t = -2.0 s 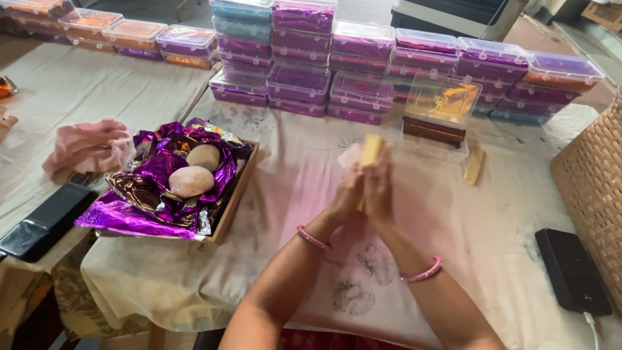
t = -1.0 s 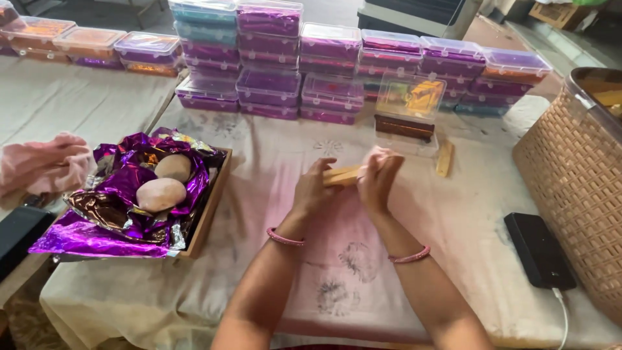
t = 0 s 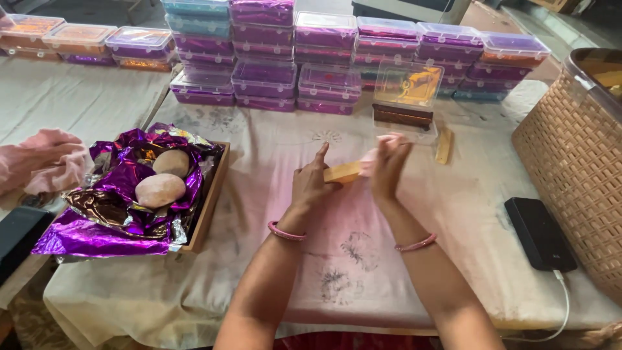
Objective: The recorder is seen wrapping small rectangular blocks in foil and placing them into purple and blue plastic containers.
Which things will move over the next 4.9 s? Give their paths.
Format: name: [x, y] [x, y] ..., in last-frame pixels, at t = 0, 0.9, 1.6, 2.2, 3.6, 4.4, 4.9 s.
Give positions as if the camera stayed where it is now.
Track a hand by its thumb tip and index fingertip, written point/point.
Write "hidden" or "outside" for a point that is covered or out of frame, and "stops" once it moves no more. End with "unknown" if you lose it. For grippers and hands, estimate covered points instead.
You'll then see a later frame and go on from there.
yellow rectangular blocks: [348, 171] [347, 171] [345, 173] [339, 179] [342, 179] [348, 171] [348, 144]
pale pink wiping cloth: [381, 154] [347, 162] [331, 168] [344, 165] [353, 164] [366, 157] [357, 151]
left hand: [340, 188]/[325, 142] [330, 185]/[314, 142] [321, 180]/[308, 144] [327, 186]/[310, 146] [331, 190]/[316, 150] [341, 191]/[330, 161] [339, 151]/[347, 148]
right hand: [384, 139]/[390, 137] [331, 170]/[333, 156] [321, 178]/[317, 164] [331, 173]/[331, 162] [334, 176]/[337, 162] [359, 166]/[358, 157] [350, 165]/[352, 153]

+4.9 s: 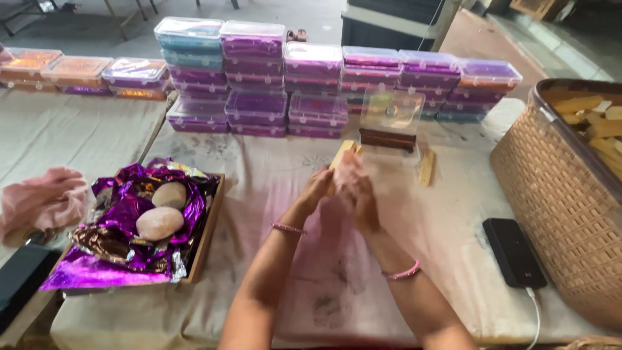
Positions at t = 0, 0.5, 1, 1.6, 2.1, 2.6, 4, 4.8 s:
yellow rectangular blocks: [340, 163] [341, 183] [339, 178] [340, 185] [339, 188] [343, 184] [340, 178] [318, 186]
pale pink wiping cloth: [349, 171] [358, 151] [349, 157] [355, 175] [353, 174] [332, 178] [364, 171] [370, 173]
left hand: [331, 170]/[340, 166] [336, 179]/[347, 179] [339, 188]/[329, 160] [326, 202]/[316, 159] [323, 201]/[310, 160] [319, 197]/[308, 161] [326, 193]/[323, 172] [176, 219]/[173, 201]
right hand: [343, 186]/[345, 174] [347, 164]/[347, 157] [345, 172]/[345, 159] [348, 171]/[351, 163] [334, 180]/[333, 170] [321, 190]/[320, 176] [365, 163]/[366, 162] [322, 186]/[321, 177]

